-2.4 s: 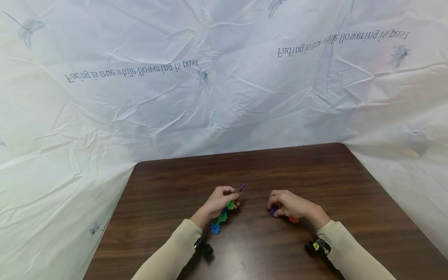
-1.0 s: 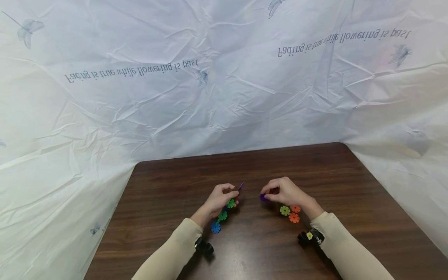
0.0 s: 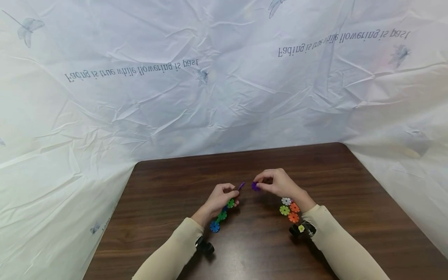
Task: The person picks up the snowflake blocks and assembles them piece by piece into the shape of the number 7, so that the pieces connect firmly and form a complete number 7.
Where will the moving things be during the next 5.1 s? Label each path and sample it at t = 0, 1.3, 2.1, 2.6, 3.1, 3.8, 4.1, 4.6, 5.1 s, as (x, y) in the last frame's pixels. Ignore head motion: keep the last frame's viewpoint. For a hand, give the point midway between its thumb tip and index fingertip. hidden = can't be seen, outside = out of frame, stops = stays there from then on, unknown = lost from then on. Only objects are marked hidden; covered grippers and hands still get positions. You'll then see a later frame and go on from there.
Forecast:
purple snowflake block: (255, 187) (249, 182) (247, 183) (247, 184) (247, 184) (247, 184) (247, 183) (246, 182) (243, 182)
right hand: (258, 186) (252, 181) (251, 182) (250, 183) (250, 183) (250, 183) (252, 181) (261, 177) (270, 177)

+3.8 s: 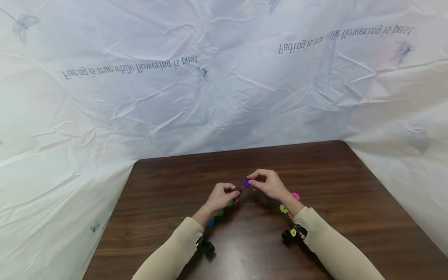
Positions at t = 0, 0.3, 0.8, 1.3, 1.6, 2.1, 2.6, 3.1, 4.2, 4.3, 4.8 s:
purple snowflake block: (247, 183) (247, 182) (246, 181) (243, 181) (241, 179) stops
left hand: (241, 195) (241, 195) (240, 191) (241, 190) stops
right hand: (250, 182) (252, 180) (261, 176) (270, 176) (275, 175) (285, 179) (291, 184) (294, 190) (296, 198) (296, 198) (295, 189)

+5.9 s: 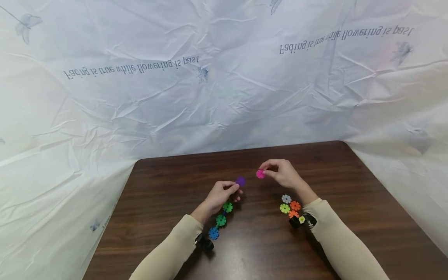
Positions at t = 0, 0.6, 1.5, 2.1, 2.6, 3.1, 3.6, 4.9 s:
pink snowflake block: (260, 174) (251, 174) (246, 178) (246, 180) (247, 179) (246, 178) (243, 177) (237, 178)
right hand: (263, 172) (254, 172) (249, 176) (249, 177) (250, 177) (257, 174) (269, 176) (283, 196)

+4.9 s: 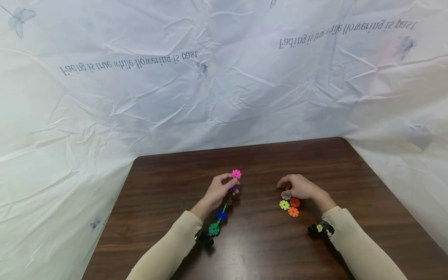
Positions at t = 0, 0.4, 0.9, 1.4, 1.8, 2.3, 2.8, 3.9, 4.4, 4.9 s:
white snowflake block: (286, 195) (286, 195) (283, 194) (284, 192) (280, 190) (271, 186) (260, 181) (246, 179) stops
right hand: (282, 193) (284, 195) (284, 196) (285, 195) (282, 191) (273, 186) (262, 181) (249, 179) (248, 181) (246, 181)

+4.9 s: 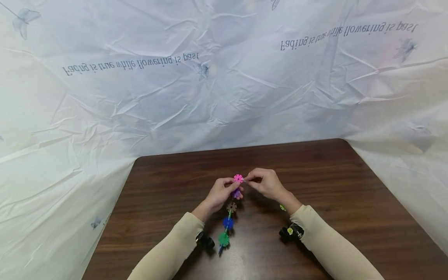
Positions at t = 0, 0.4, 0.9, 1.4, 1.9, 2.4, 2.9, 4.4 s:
pink snowflake block: (239, 179) (239, 178) (237, 177) (236, 176) (233, 176) (233, 176) (230, 177) (229, 177)
yellow-green snowflake block: (282, 208) (282, 208) (282, 208) (282, 208) (282, 208) (282, 208) (281, 203) (257, 185)
left hand: (242, 184) (242, 183) (241, 182) (240, 182) (239, 181) (238, 180) (236, 177) (236, 177)
right hand: (247, 183) (248, 182) (251, 183) (260, 183) (267, 188) (276, 203) (281, 207) (260, 184)

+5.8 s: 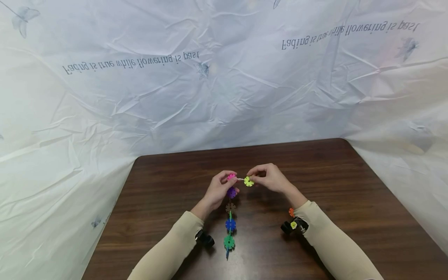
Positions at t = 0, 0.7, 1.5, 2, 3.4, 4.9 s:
right hand: (251, 178) (251, 178) (248, 178) (247, 178) (276, 180) (294, 199)

